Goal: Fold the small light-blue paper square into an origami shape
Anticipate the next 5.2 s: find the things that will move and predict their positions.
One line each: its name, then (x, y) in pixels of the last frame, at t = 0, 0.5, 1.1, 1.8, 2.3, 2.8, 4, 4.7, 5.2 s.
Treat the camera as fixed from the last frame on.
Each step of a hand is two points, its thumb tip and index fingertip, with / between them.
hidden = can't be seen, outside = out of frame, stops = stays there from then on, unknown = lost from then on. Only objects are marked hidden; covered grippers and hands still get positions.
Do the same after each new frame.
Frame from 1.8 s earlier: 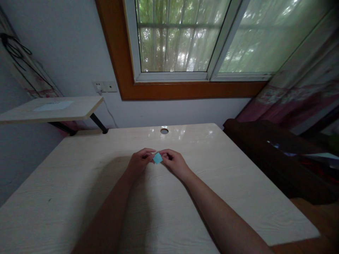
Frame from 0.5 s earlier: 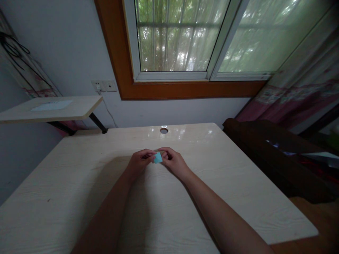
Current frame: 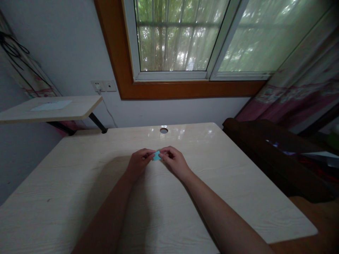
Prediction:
left hand: (154, 156)/(156, 153) (156, 157)/(158, 155) (157, 158)/(159, 157) (159, 161)/(159, 160) (155, 157)/(155, 160) (155, 156)/(155, 161) (153, 153)/(155, 159) stops

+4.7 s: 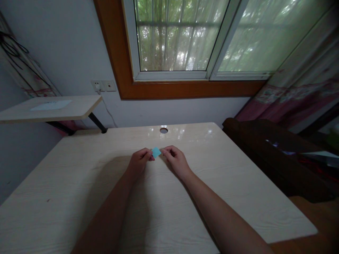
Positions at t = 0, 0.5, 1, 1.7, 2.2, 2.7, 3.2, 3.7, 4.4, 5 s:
left hand: (152, 153)/(153, 158) (154, 153)/(154, 158) (151, 151)/(152, 149) (152, 152)/(153, 150) (151, 152)/(150, 150) (152, 154)/(154, 152) (154, 154)/(153, 151) (155, 154)/(155, 150) (155, 156)/(156, 150) (156, 158)/(156, 154)
right hand: (164, 151)/(163, 152) (162, 154)/(161, 156) (162, 154)/(162, 156) (163, 154)/(161, 156) (162, 155)/(160, 157) (162, 154)/(160, 151) (163, 159)/(158, 155) (163, 157)/(159, 156) (158, 160)/(154, 158) (162, 156)/(158, 154)

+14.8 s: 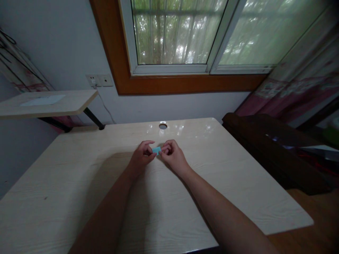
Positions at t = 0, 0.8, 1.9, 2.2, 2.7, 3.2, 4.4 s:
left hand: (156, 154)/(154, 143) (156, 154)/(154, 143) (157, 154)/(154, 157) (157, 155)/(153, 159) (155, 154)/(154, 157) (153, 151)/(154, 154) (157, 154)/(156, 159)

